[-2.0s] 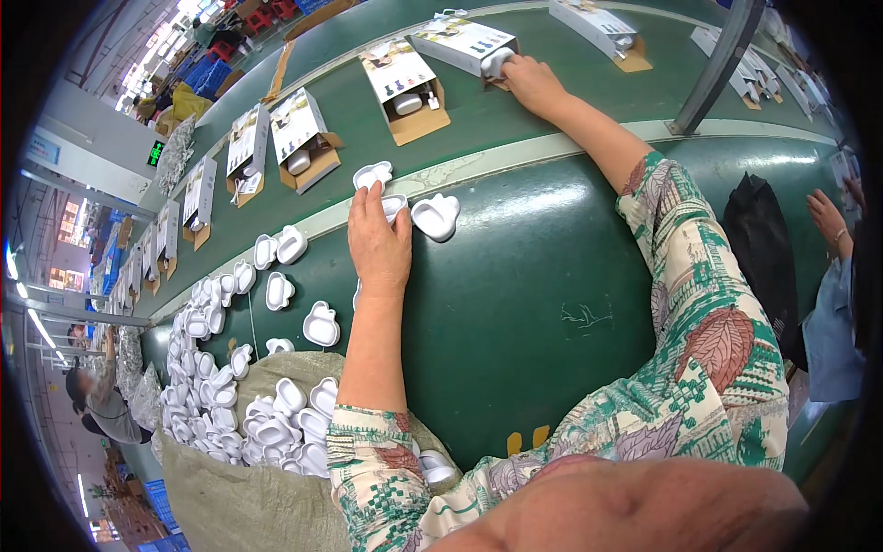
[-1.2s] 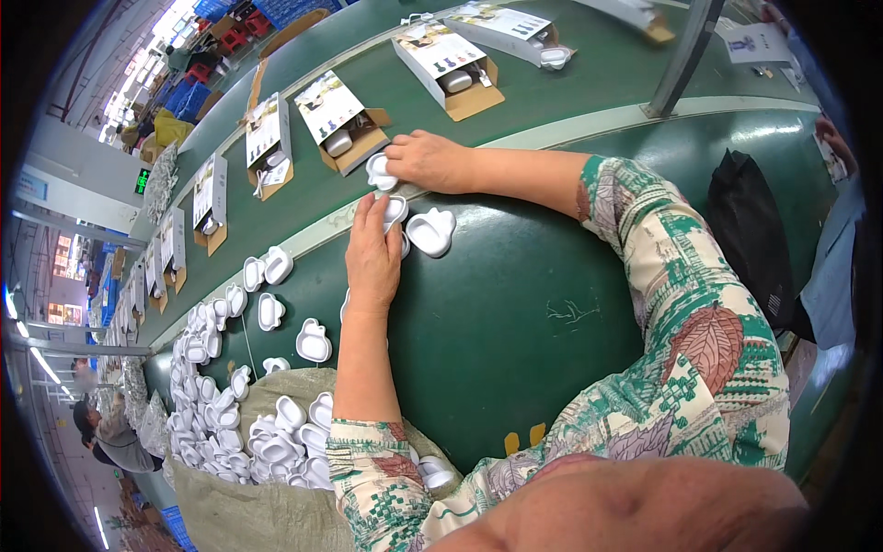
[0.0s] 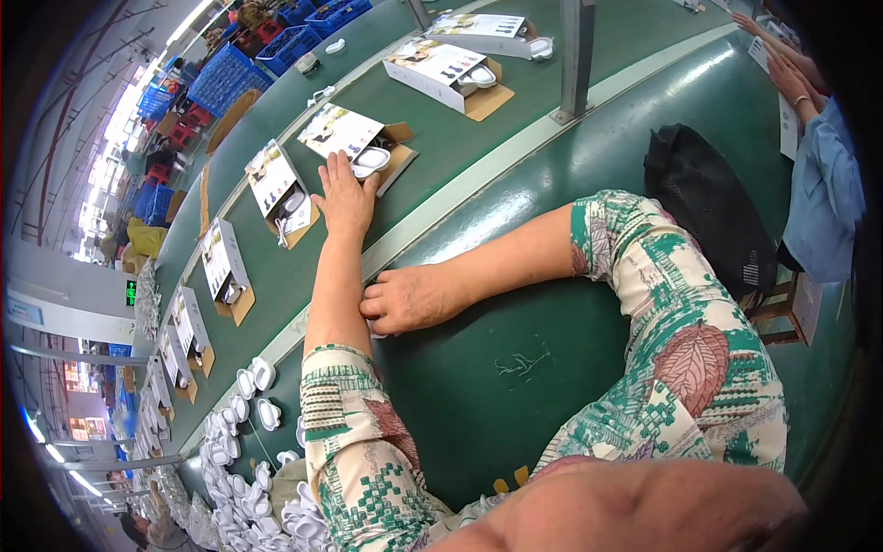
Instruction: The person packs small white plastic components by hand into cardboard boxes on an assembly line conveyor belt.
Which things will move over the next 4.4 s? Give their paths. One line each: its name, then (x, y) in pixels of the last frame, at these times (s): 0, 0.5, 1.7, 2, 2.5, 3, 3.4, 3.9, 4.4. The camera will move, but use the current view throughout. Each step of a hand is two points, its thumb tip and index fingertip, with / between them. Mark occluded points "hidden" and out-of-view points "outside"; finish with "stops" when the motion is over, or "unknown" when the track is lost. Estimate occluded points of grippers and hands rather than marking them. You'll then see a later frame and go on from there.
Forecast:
white plastic component: (370, 160) (404, 134) hidden hidden hidden hidden hidden hidden hidden
white plastic component: (375, 326) (352, 315) (418, 100) (418, 100) hidden hidden hidden hidden hidden
white plastic component: hidden hidden (364, 245) (346, 177) (395, 119) (395, 119) (395, 119) hidden hidden
white plastic component: hidden hidden (348, 278) (348, 278) (348, 278) (336, 208) (363, 170) (400, 124) (400, 124)
white plastic component: (261, 373) (261, 373) (261, 373) (261, 372) (287, 304) (314, 275) (314, 275) (341, 214) (361, 160)
white plastic component: (269, 414) (269, 414) (269, 414) (269, 414) (305, 325) (314, 327) stops
white plastic component: hidden hidden hidden (245, 385) (288, 361) (292, 358) (289, 346) (286, 329) (292, 329)
left hand: (372, 176)/(340, 152) (335, 228)/(307, 195) (309, 311)/(278, 297) (265, 362)/(251, 370) (332, 315)/(308, 298) (324, 316)/(306, 302) (311, 318)/(295, 310) (317, 319)/(306, 313) (312, 331)/(297, 324)
right hand: (402, 336)/(383, 328) (385, 330)/(375, 315) (394, 244)/(389, 239) (370, 173)/(366, 171) (377, 260)/(357, 251) (359, 210)/(351, 209) (353, 174)/(347, 169) (366, 206)/(359, 205) (355, 233)/(344, 222)

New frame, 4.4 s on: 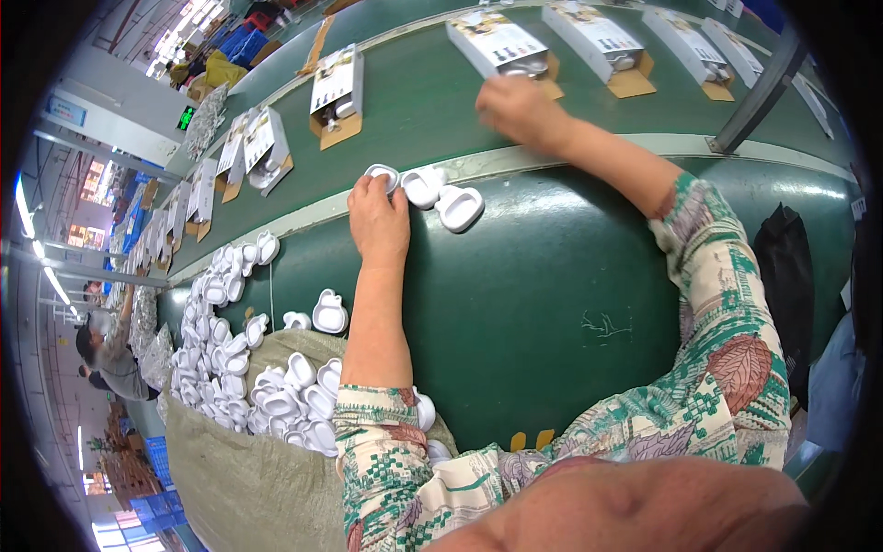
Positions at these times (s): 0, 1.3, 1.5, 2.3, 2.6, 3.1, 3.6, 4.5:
white plastic component: (459, 207) (452, 176) (456, 113) (528, 62) stops
white plastic component: (422, 186) (422, 186) (422, 186) (417, 177) (446, 95) (510, 67) (510, 67) hidden
white plastic component: (382, 178) (386, 166) (386, 166) (386, 166) (386, 166) (497, 118) (412, 85) (608, 46)
white plastic component: hidden (334, 203) (376, 203) (381, 191) (381, 191) (381, 191) (381, 191) (371, 196)
white plastic component: hidden (298, 198) (333, 188) (330, 182) stops
left hand: (397, 192)/(384, 178) (307, 203)/(303, 201) (342, 206)/(336, 197) (359, 188)/(353, 181) (349, 189)/(345, 181) (347, 191)/(344, 184) (338, 199)/(334, 190) (337, 194)/(334, 186)
right hand: (490, 124)/(487, 109) (477, 196)/(480, 183) (480, 127)/(477, 123) (431, 192)/(426, 176) (451, 105)/(453, 93) (519, 119)/(522, 112) (447, 85)/(443, 80) (394, 212)/(390, 204)

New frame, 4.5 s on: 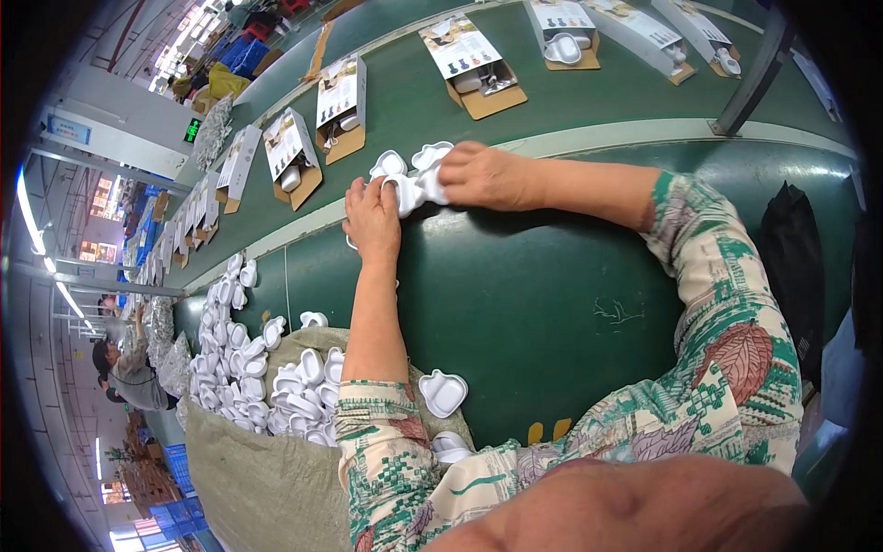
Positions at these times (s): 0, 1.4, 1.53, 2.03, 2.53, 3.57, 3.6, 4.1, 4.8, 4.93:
white plastic component: (439, 184) (614, 56) hidden hidden hidden hidden hidden hidden hidden hidden
white plastic component: (432, 157) (435, 62) (450, 61) (511, 61) (511, 61) hidden hidden hidden hidden hidden
white plastic component: (390, 167) (394, 163) (394, 163) (431, 153) (480, 91) hidden hidden hidden hidden hidden
white plastic component: hidden hidden hidden (377, 184) (384, 169) (417, 77) (421, 80) (533, 54) stops
white plastic component: hidden (400, 203) (402, 204) (389, 214) (377, 206) (416, 154) (416, 154) (417, 157) (455, 79) (455, 79)
white plastic component: hidden hidden hidden hidden hidden (428, 160) (428, 160) (442, 154) (468, 142) (470, 142)
white plastic component: hidden hidden hidden hidden hidden (364, 209) (364, 209) (365, 207) (347, 212) (345, 216)
left hand: (389, 185)/(382, 179) (390, 192)/(387, 174) (392, 191)/(388, 171) (369, 212)/(362, 167) (356, 200)/(349, 191) (379, 202)/(373, 188) (378, 202)/(371, 188) (375, 205)/(371, 196) (359, 205)/(357, 195) (355, 210)/(352, 202)
right hand: (463, 200)/(459, 192) (445, 64)/(443, 61) (436, 95)/(430, 89) (451, 164)/(444, 159) (475, 99)/(469, 94) (432, 75)/(430, 67) (436, 75)/(434, 66) (435, 164)/(438, 152) (496, 147)/(501, 136) (500, 150)/(504, 138)

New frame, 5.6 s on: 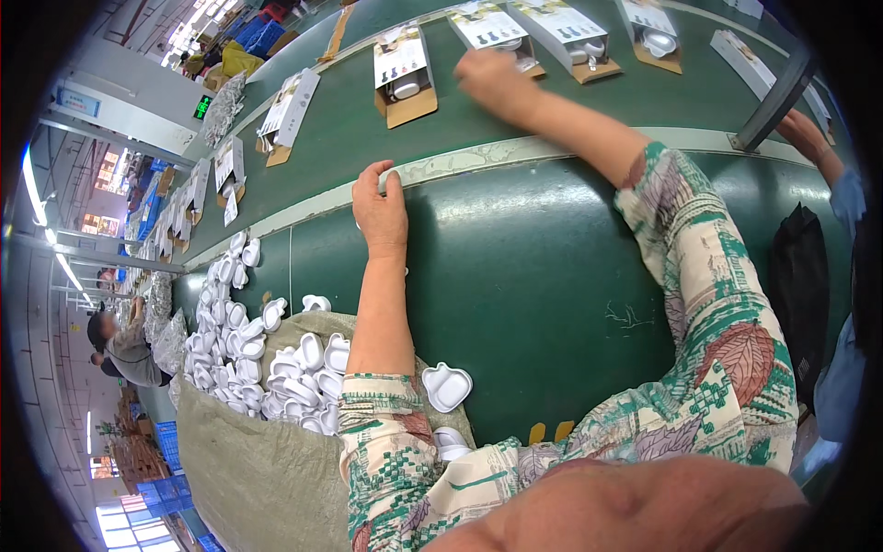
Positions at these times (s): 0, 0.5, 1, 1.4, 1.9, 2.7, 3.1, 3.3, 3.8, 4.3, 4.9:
white plastic component: (386, 178) (394, 173) (395, 159) (496, 56) (578, 45) hidden hidden hidden hidden hidden hidden
white plastic component: hidden (366, 234) (366, 234) (366, 234) (365, 229) (389, 73) (368, 65) (368, 65) hidden hidden hidden
white plastic component: hidden hidden hidden hidden (389, 295) (390, 256) (417, 219) (409, 210) (398, 83) hidden hidden
white plastic component: hidden hidden hidden hidden hidden (362, 302) (361, 235) (360, 239) (360, 239) (445, 190) (508, 236)
white plastic component: hidden hidden hidden hidden hidden (319, 270) (319, 217) (319, 227) (319, 227) (319, 227) (341, 227)
white plastic component: hidden hidden hidden hidden hidden (302, 283) (302, 230) (303, 240) stops
white plastic component: hidden hidden hidden hidden (318, 243) (327, 181) stops
white plastic component: hidden hidden hidden hidden (330, 264) (283, 213) stops
green woven sack: (269, 462) (269, 462) (269, 462) (269, 462) (269, 462) (269, 462) (269, 462) (269, 462) (269, 462) (269, 462) (295, 487)
left hand: (390, 175)/(390, 168) (337, 114)/(363, 99) (241, 399)/(225, 397) (246, 371)/(232, 370) (325, 247)/(314, 241) (377, 327)/(352, 275) (381, 261)/(363, 218) unknown
right hand: (465, 84)/(462, 77) (427, 203)/(407, 183) (415, 174)/(414, 169) (509, 60)/(508, 52) (400, 237)/(387, 232) (412, 77)/(412, 72) (402, 154)/(395, 140) (427, 224)/(423, 218) (403, 84)/(403, 80) (420, 195)/(401, 189) (413, 194)/(411, 188)

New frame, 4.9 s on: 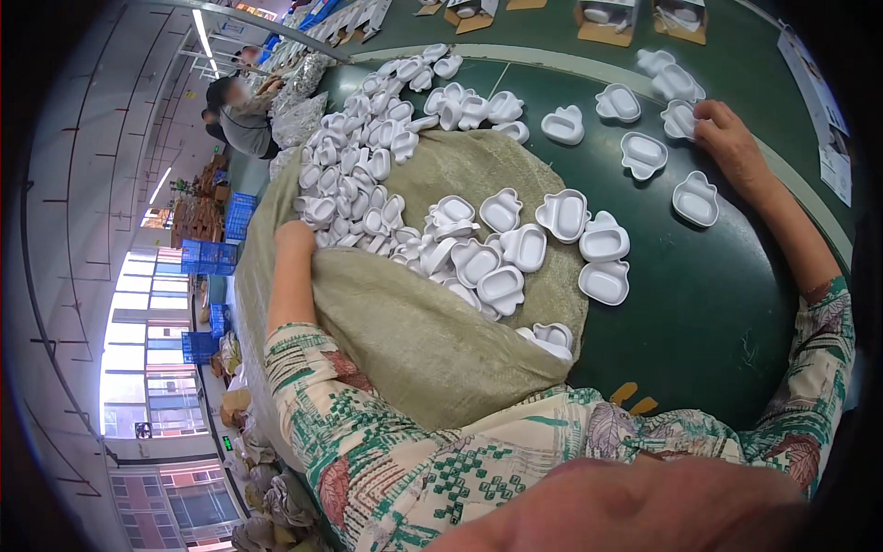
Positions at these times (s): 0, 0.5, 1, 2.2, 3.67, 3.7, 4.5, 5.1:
white plastic component: (695, 200) (695, 200) (695, 200) (757, 202) (795, 219) stops
white plastic component: (680, 120) (821, 237) hidden hidden hidden hidden hidden hidden
green woven sack: (373, 310) (422, 430) (573, 478) (706, 379) stops
left hand: (304, 233)/(300, 230) (307, 365)/(294, 357) unknown
right hand: (702, 140)/(707, 135) (782, 219)/(782, 211) unknown

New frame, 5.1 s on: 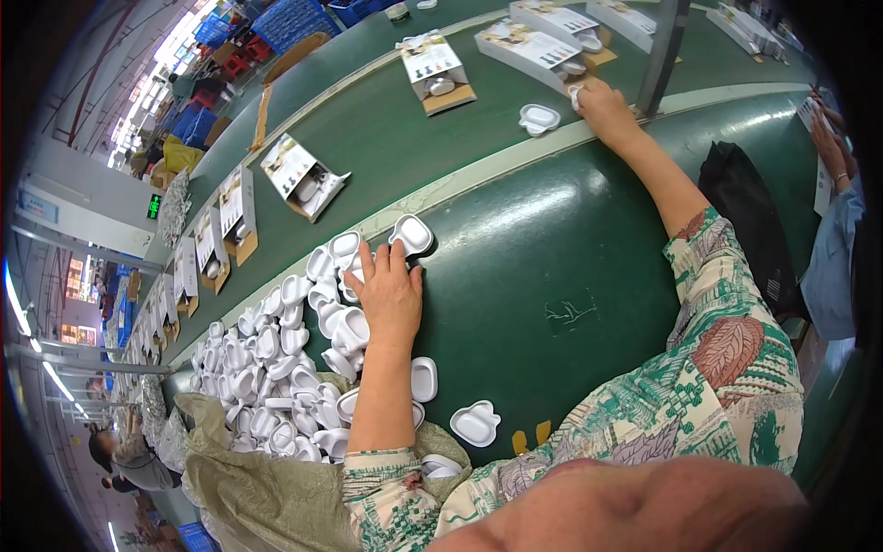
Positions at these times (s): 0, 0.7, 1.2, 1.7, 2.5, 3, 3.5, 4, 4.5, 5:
white plastic component: (411, 235) (411, 235) (411, 235) (411, 235) (371, 129) (388, 114) (388, 114) hidden hidden hidden
white plastic component: (539, 119) (539, 119) (515, 109) (435, 101) hidden hidden hidden hidden hidden hidden
white plastic component: (578, 97) (488, 51) (539, 45) (539, 45) hidden hidden hidden hidden hidden hidden
white plastic component: hidden hidden hidden hidden (320, 235) (327, 227) (360, 136) (392, 120) (392, 120) hidden
white plastic component: hidden hidden hidden hidden (364, 247) (342, 252) (342, 252) (386, 184) (367, 170) (340, 155)
left hand: (414, 271)/(394, 243) (412, 262)/(395, 234) (414, 270)/(396, 243) (401, 272)/(387, 245) (384, 248)/(365, 209) (382, 393)/(355, 346) (318, 348)/(304, 326) (299, 350)/(288, 331) (302, 351)/(290, 333) (294, 355)/(286, 339)
right hand: (580, 107)/(581, 100) (488, 53)/(489, 48) (526, 116)/(525, 110) (431, 111)/(430, 103) (384, 131)/(381, 129) (350, 221)/(342, 217) (378, 134)/(372, 131) (397, 192)/(401, 180) (396, 178)/(387, 176) (320, 233)/(307, 223)

